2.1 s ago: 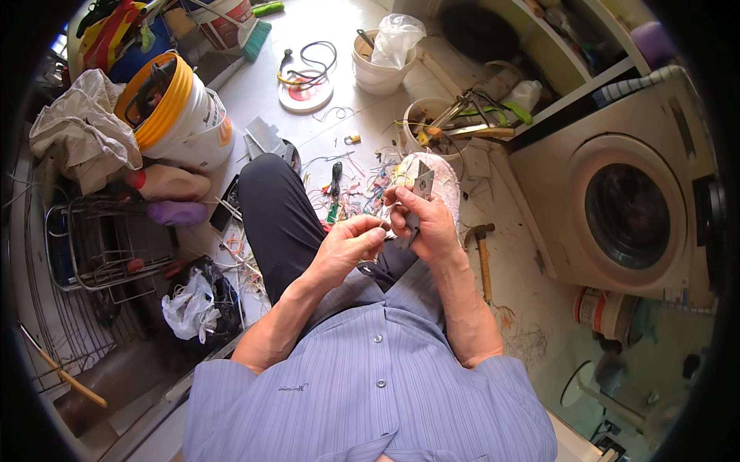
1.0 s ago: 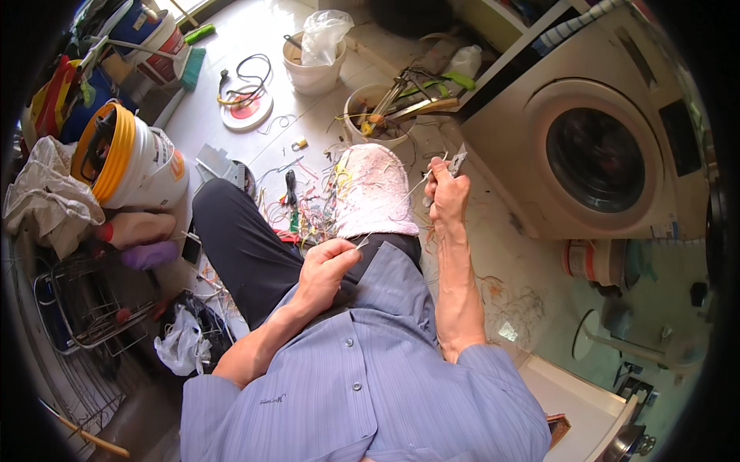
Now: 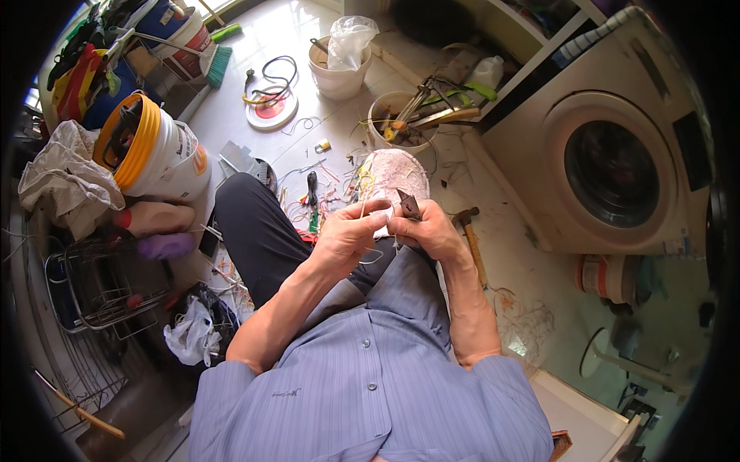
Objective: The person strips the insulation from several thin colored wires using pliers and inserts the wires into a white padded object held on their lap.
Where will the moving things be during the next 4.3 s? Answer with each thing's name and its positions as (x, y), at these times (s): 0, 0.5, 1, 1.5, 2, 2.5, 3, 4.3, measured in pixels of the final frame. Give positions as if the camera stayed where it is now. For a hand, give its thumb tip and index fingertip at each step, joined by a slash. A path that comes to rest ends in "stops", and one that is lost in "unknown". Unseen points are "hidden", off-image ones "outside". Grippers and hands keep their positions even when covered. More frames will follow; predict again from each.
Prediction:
metal utility knife: (410, 210) (405, 220) (438, 213) (397, 213) (434, 209) (416, 207) (414, 202) (365, 147)
thin white wire: (382, 213) (373, 223) (348, 219) (369, 228) (333, 241) (358, 247) (351, 247) (278, 241)
left hand: (382, 215)/(386, 205) (362, 201)/(364, 212) (332, 191)/(338, 200) (352, 202)/(360, 212) (309, 200)/(316, 216) (353, 212)/(361, 217) (340, 214)/(346, 220) (247, 213)/(257, 213)
right hand: (390, 223)/(397, 234) (384, 233)/(390, 241) (416, 222)/(419, 232) (377, 220)/(372, 220) (417, 211)/(413, 214) (395, 213)/(386, 222) (393, 197)/(388, 199) (336, 151)/(330, 151)

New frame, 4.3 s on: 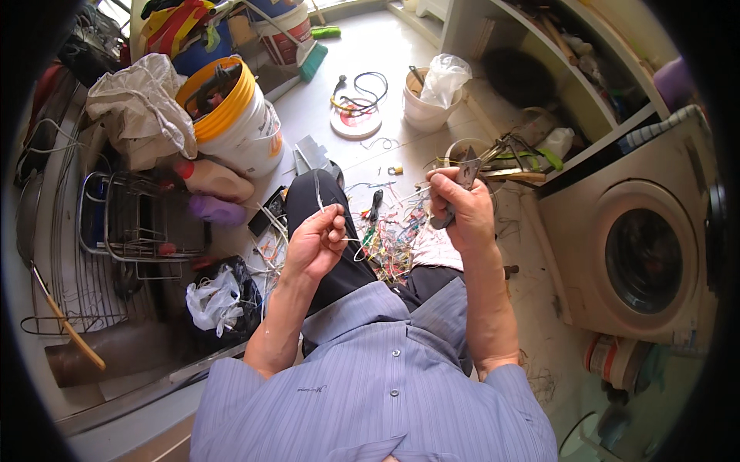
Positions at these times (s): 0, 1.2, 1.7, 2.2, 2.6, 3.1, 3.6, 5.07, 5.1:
metal utility knife: (461, 182) (456, 230) (538, 326) (513, 287) (479, 241) (470, 234) (453, 242) (504, 231) (495, 230)
thin white wire: (355, 240) (429, 236) (460, 261) (454, 281) (454, 269) (442, 254) (428, 254) (370, 204) (369, 204)
left hand: (329, 206)/(339, 209) (441, 254)/(452, 231) (470, 265)/(475, 262) (471, 270)/(474, 271) (457, 282)/(460, 288) (440, 260)/(444, 268) (432, 234)/(438, 234) (358, 191)/(360, 201) (357, 189)/(360, 199)
right hand: (437, 178)/(430, 176) (437, 233)/(430, 230) (527, 316)/(524, 317) (541, 345)/(545, 345) (462, 247)/(458, 252) (453, 238)/(449, 243) (433, 249)/(431, 253) (487, 220)/(483, 217) (480, 218)/(476, 213)

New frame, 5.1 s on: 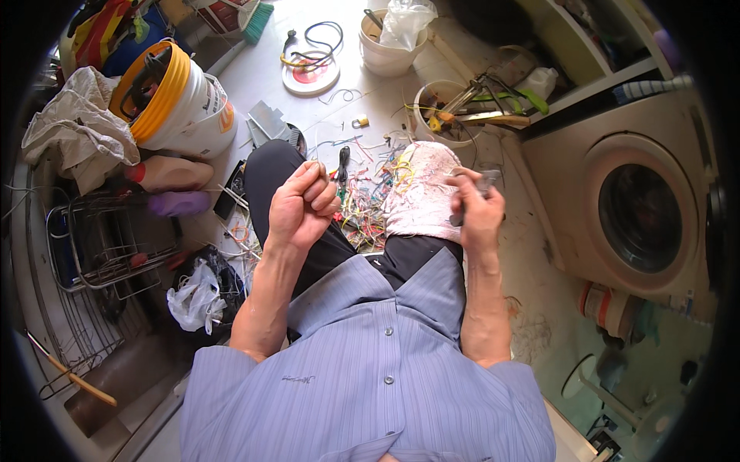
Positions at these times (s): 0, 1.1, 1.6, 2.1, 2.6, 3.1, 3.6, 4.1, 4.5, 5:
metal utility knife: (480, 189) (412, 197) (424, 201) (493, 190) (535, 169) (472, 197) (472, 191) (454, 197) (477, 184) (542, 182)
thin white wire: (327, 178) (389, 229) (403, 260) (425, 217) (435, 206) (443, 196) (463, 169) (467, 177) (472, 148) (524, 150)
left hand: (312, 163)/(316, 175) (374, 230)/(394, 207) (372, 212)/(372, 207) (363, 191)/(362, 197) (402, 203)/(402, 207) (432, 211)/(431, 216) (403, 203)/(402, 179) (418, 215)/(418, 219) (427, 234)/(425, 237) (414, 215)/(412, 222)
right hand: (461, 177)/(456, 171) (391, 206)/(385, 220) (401, 218)/(399, 222) (475, 206)/(475, 207) (525, 169)/(528, 172) (462, 184)/(450, 184) (457, 178)/(451, 178) (438, 186)/(434, 185) (465, 174)/(464, 175) (531, 169)/(526, 172)

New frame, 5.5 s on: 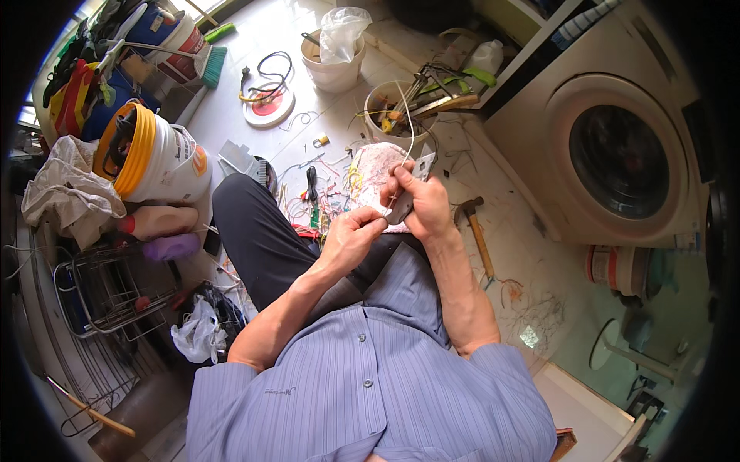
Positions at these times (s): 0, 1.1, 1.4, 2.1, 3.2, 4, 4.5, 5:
metal utility knife: (415, 180) (421, 184) (439, 174) (446, 140) (407, 177) stops
thin white wire: (412, 136) (419, 137) (437, 131) (405, 161) (409, 166) (396, 177) (391, 182) (385, 191)
left hand: (382, 224)/(383, 231) (371, 191)/(376, 188) (377, 209)/(379, 207) (380, 194)/(377, 200) (386, 179)/(384, 182) (371, 206)/(370, 210) (360, 224)/(360, 229) (352, 237)/(350, 242)
right hand: (403, 165)/(400, 169) (411, 165)/(404, 168) (428, 155)/(421, 160) (434, 136)/(430, 146) (404, 183)/(404, 177) stops

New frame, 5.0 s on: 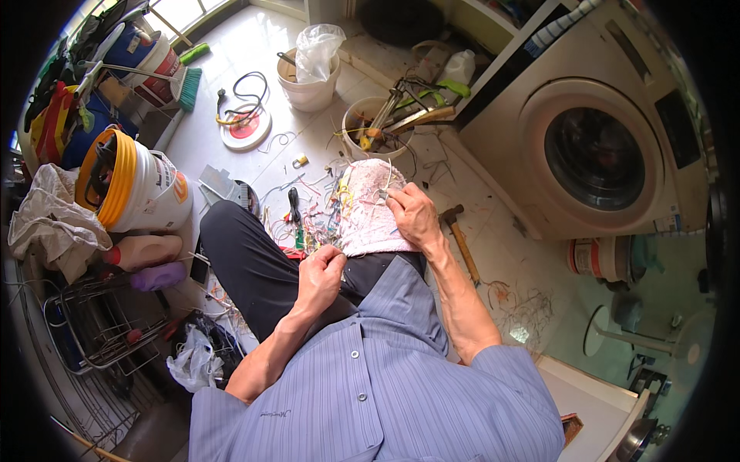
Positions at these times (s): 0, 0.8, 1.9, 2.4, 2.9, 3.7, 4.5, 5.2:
metal utility knife: (390, 198) (417, 207) (394, 196) (394, 186) (397, 182) (421, 222) (407, 192) (396, 189)
thin white wire: (372, 209) (370, 209) (370, 217) (369, 213) (337, 252) (374, 208) (376, 177) (374, 178)
left hand: (343, 257)/(341, 262) (339, 254)/(336, 257) (335, 261)/(336, 269) (338, 259)/(338, 264) (307, 286)/(310, 294) (356, 220)/(357, 230) (361, 182)/(360, 188) (370, 201)/(364, 205)
right hand: (391, 203)/(391, 195) (417, 212)/(412, 201) (398, 202)/(395, 191) (395, 190)/(394, 181) (395, 188)/(394, 178) (425, 177)/(393, 190) (404, 193)/(405, 186) (397, 193)/(398, 185)

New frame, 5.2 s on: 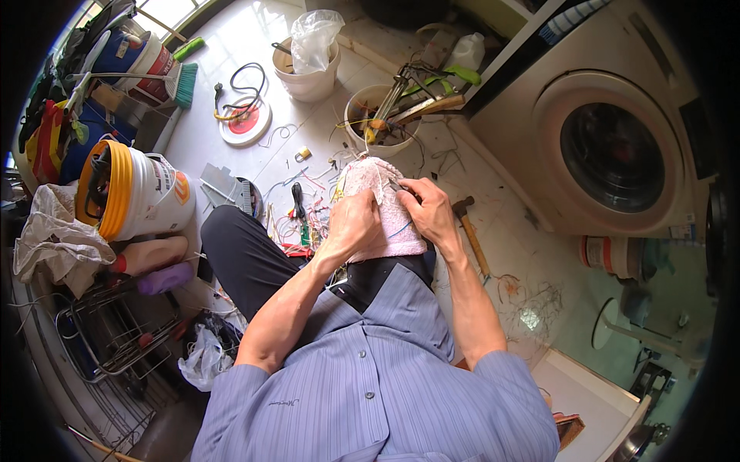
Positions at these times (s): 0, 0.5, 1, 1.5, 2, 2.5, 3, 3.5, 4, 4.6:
metal utility knife: (401, 188) (383, 201) (384, 200) (384, 201) (382, 201) (381, 200) (383, 205) (417, 198) (380, 192) (411, 164)
thin white wire: (378, 177) (374, 178) (374, 173) (374, 170) (373, 171) (367, 175) (365, 176) (373, 202) (379, 226) (386, 217)
left hand: (374, 201)/(368, 205) (369, 202)/(365, 206) (365, 211)/(363, 214) (367, 203)/(367, 208) (367, 203)/(366, 206) (361, 212)/(361, 215) (358, 226)/(359, 230) (362, 233)/(361, 237) (374, 238)/(374, 239) (362, 254)/(362, 255)
right hand: (403, 194)/(403, 184) (388, 206)/(385, 193) (387, 201)/(386, 192) (389, 204)/(387, 194) (388, 204)/(385, 196) (385, 203)/(383, 194) (385, 206)/(382, 196) (400, 196)/(395, 204) (367, 202)/(375, 214) (394, 165)/(395, 180)

